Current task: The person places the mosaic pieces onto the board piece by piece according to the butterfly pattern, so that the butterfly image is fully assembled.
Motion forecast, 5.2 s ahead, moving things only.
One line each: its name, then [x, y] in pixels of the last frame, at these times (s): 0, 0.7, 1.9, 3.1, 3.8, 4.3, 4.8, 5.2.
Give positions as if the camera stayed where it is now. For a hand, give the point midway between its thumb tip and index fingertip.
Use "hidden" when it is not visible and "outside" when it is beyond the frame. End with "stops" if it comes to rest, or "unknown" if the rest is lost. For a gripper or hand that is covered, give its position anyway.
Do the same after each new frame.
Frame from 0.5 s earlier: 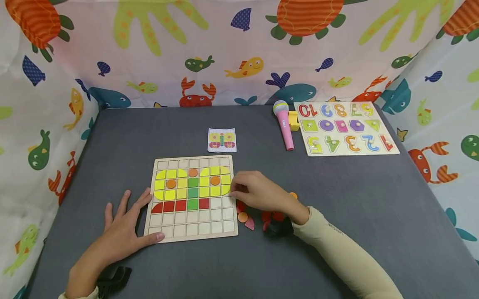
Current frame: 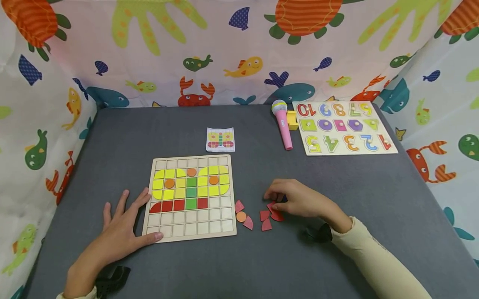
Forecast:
red square tile: [272, 208] [272, 207] [213, 206] [214, 201] stops
red quarter-circle tile: [264, 215] [264, 215] [264, 215] [264, 215] [259, 219] [241, 197] [224, 200] [222, 203]
right hand: [270, 203] [271, 207] [216, 205] [256, 198] [262, 217] [241, 195] [225, 199] [223, 200]

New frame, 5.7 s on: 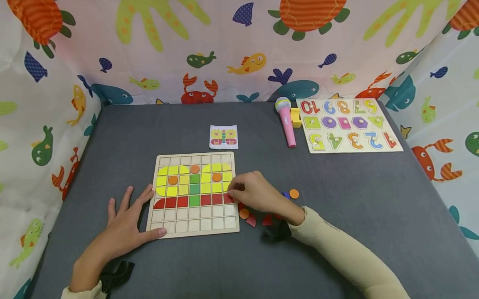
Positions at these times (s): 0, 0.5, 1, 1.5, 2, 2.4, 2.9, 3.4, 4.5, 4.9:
red quarter-circle tile: [241, 205] [242, 204] [242, 199] [213, 187] [178, 200] [158, 211] stops
right hand: [231, 193] [243, 203] [244, 195] [214, 183] [177, 195] [159, 207] [160, 213] [160, 214] [265, 191] [294, 191]

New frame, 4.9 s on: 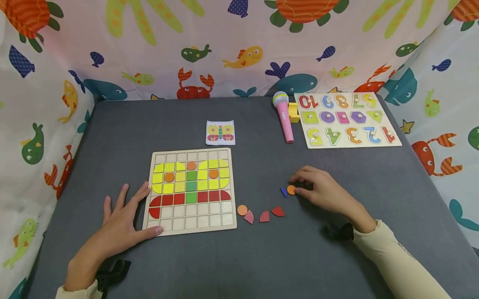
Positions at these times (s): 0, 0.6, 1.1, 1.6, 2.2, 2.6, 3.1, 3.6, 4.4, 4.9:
orange round tile: [292, 189] [288, 180] [227, 183] [173, 205] [166, 214] stops
right hand: [292, 187] [287, 180] [229, 182] [176, 203] [166, 211] [166, 212] [187, 216] [229, 202] [275, 213] [272, 210]

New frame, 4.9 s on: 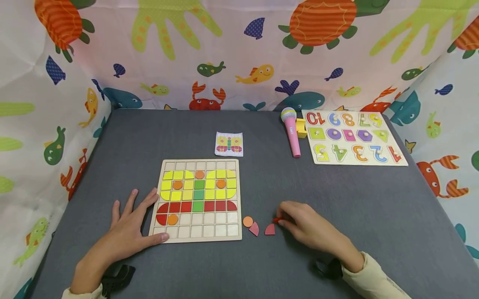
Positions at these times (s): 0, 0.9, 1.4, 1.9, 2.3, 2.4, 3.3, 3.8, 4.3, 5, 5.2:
red quarter-circle tile: [278, 220] [236, 206] [201, 210] [182, 215] stops
blue half-circle tile: [291, 206] [291, 206] [291, 206] [291, 206] [291, 206] [291, 206] [291, 206] [291, 205] [290, 204] [249, 206] [233, 207]
right hand: [279, 221] [239, 205] [204, 209] [187, 214] [189, 217] [189, 217] [207, 214] [278, 201] [290, 205] [253, 205] [236, 207]

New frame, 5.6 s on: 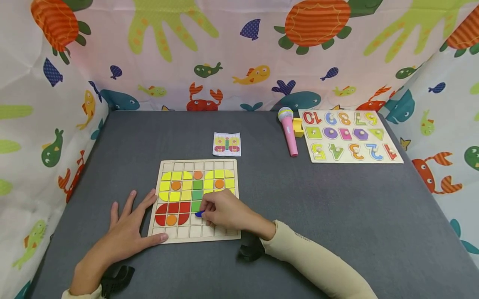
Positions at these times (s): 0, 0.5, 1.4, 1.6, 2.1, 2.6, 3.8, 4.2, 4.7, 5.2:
red quarter-circle tile: [254, 229] [254, 229] [254, 229] [254, 229] [254, 229] [254, 226] [223, 203] [209, 204] [208, 217] [209, 217]
right hand: [205, 214] [200, 217] [197, 215] [197, 216] [220, 209] [253, 223] [222, 204] [210, 204] [207, 215] [213, 214]

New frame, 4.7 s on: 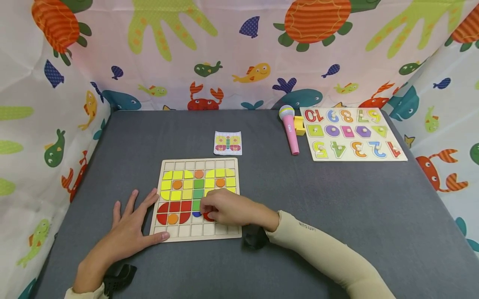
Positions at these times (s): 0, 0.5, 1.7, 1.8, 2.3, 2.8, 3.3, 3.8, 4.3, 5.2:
orange round tile: [248, 218] [248, 218] [248, 218] [248, 218] [250, 219] [235, 210] [221, 215] stops
red quarter-circle tile: [270, 227] [270, 227] [270, 227] [270, 227] [270, 227] [270, 227] [270, 227] [270, 227] [270, 227] [267, 218]
right hand: [207, 214] [214, 213] [230, 206] [238, 206] [249, 217] [238, 208] [225, 212] [222, 213] [253, 212] [265, 218]

